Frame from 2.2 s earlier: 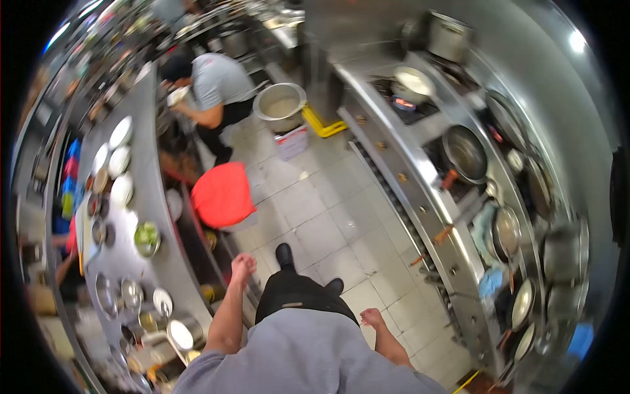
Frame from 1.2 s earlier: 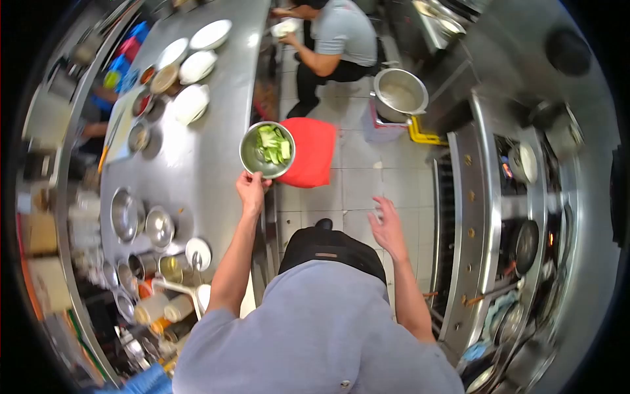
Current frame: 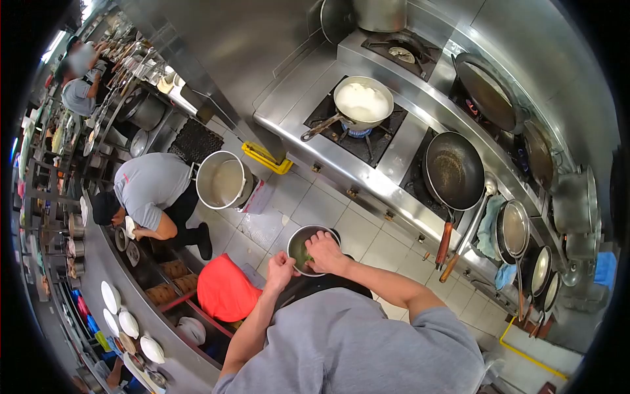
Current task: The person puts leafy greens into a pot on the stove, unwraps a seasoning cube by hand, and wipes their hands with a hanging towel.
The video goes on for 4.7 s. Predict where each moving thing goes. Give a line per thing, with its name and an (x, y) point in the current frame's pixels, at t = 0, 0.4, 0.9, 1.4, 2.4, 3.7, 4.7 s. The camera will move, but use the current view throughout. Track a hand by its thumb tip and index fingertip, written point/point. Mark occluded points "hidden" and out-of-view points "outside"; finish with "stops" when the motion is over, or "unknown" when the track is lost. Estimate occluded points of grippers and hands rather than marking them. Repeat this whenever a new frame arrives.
small steel mixing bowl: (312, 250) (299, 225) (270, 233) (271, 244) (278, 251) (273, 256) (270, 241)
bunch of cut leafy greens: (303, 255) (291, 229) (257, 246) (256, 257) (261, 260) (259, 266) (253, 245)
left hand: (293, 259)/(291, 262) (287, 239)/(283, 242) (275, 237)/(271, 241) (279, 240)/(274, 242) (281, 246)/(276, 248) (279, 246)/(274, 250) (278, 241)/(274, 244)
right hand: (310, 263)/(313, 246) (301, 246)/(306, 226) (287, 249)/(289, 236) (294, 256)/(292, 239) (304, 257)/(291, 237) (289, 267)/(285, 245) (291, 244)/(293, 227)

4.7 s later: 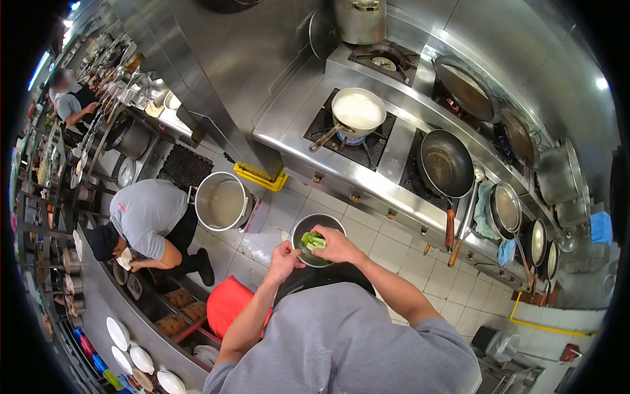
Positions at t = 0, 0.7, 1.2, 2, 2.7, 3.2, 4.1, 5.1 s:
bunch of cut leafy greens: (314, 241) (315, 241) (316, 243) (318, 245) (317, 245) (317, 244) (317, 239) (317, 226)
right hand: (315, 250)/(315, 234) (315, 250)/(316, 234) (317, 253)/(318, 237) (319, 255)/(320, 239) (319, 255)/(320, 240) (318, 254)/(319, 238) (318, 249)/(319, 234) (318, 238)/(317, 222)

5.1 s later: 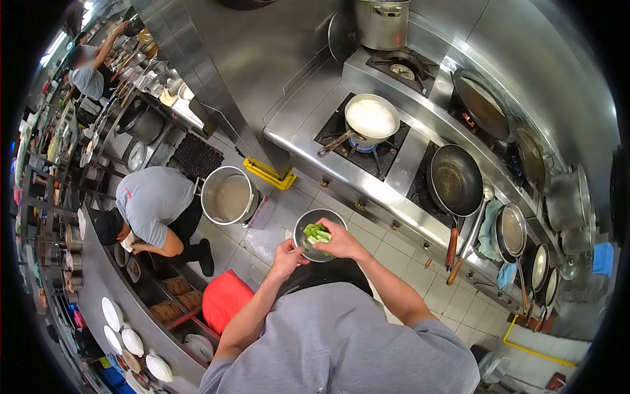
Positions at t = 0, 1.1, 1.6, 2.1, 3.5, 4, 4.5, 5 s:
small steel mixing bowl: (321, 235) (321, 239) (323, 243) (322, 244) (322, 245) (322, 242) (323, 219) (295, 236)
bunch of cut leafy greens: (317, 233) (318, 240) (320, 243) (319, 245) (319, 247) (319, 244) (340, 195) (380, 103)
left hand: (303, 248)/(300, 251) (305, 252)/(302, 255) (306, 255)/(303, 258) (305, 256)/(302, 259) (306, 257)/(302, 260) (305, 254)/(302, 257) (307, 233)/(306, 236) (283, 253)/(282, 256)
right hand: (317, 245)/(318, 229) (319, 251)/(320, 235) (319, 254)/(322, 240) (318, 256)/(321, 242) (318, 258)/(321, 244) (318, 256)/(321, 241) (335, 200)/(334, 182) (378, 96)/(380, 93)

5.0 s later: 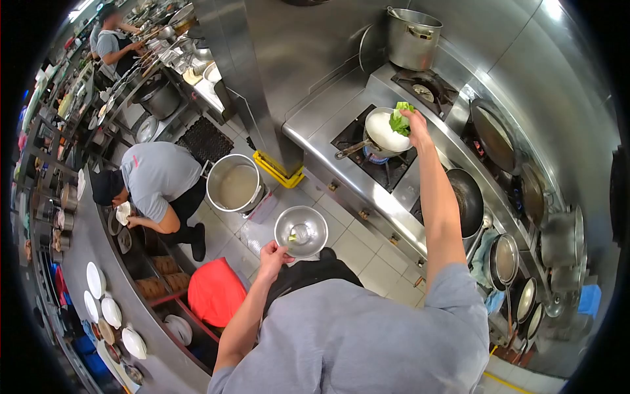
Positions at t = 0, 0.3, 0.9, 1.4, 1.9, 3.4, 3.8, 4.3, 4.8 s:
small steel mixing bowl: (300, 231) (290, 234) (296, 233) (294, 216) (297, 227) (259, 262) (333, 311) outside (452, 388)
bunch of cut leafy greens: (401, 118) (394, 124) (386, 132) stops
left hand: (286, 246)/(285, 249) (278, 252)/(276, 254) (282, 250)/(281, 252) (286, 233)/(285, 236) (295, 233)/(291, 236) (267, 255)/(264, 257) (291, 272)/(290, 273) (361, 348)/(357, 348) (361, 356)/(363, 349)
right hand: (401, 111)/(403, 109) (399, 115)/(401, 111) (410, 111)/(410, 106) (360, 159)/(359, 156) (311, 230)/(310, 224) (299, 278)/(291, 266) (313, 297)/(312, 290) outside (430, 370)/(433, 367)

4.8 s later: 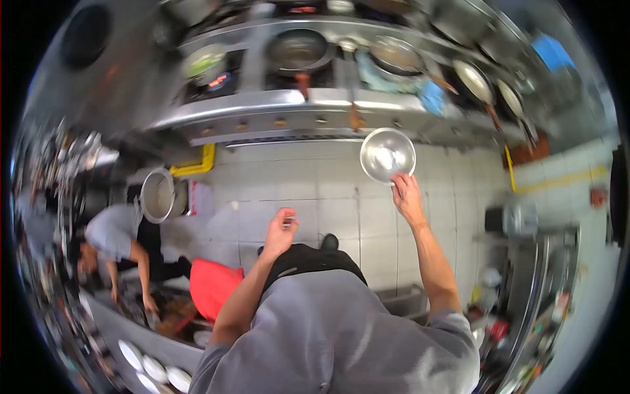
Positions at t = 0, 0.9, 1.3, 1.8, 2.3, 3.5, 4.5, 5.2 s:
small steel mixing bowl: (387, 156) (200, 305) (229, 357) (234, 360) (247, 356) outside stops
left hand: (298, 222)/(294, 215) (203, 327)/(205, 325) (228, 365)/(228, 363) (232, 364)/(231, 362) (248, 361)/(247, 359) outside outside outside
right hand: (395, 186)/(394, 180) (186, 283)/(175, 284) (190, 279)/(181, 282) (211, 235)/(203, 238) (211, 253)/(206, 257) (240, 301)/(237, 307) outside outside

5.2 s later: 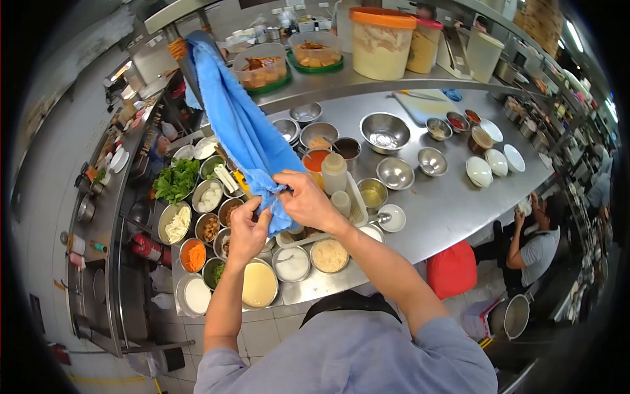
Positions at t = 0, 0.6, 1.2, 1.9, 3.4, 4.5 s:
long blue towel: (243, 133) (224, 79) stops
foil-wrapped seasoning cube: hidden hidden hidden hidden (455, 195) (509, 375)
left hand: (268, 210)/(268, 208) (256, 138)/(250, 126) (309, 42)/(314, 37) (313, 33)/(313, 25) (432, 184)/(445, 182) (514, 369)/(515, 366)
right hand: (275, 193)/(274, 186) (371, 231)/(372, 229) (432, 270)/(432, 270) (426, 272)/(428, 270) (423, 271)/(426, 256) (506, 380)/(510, 376)

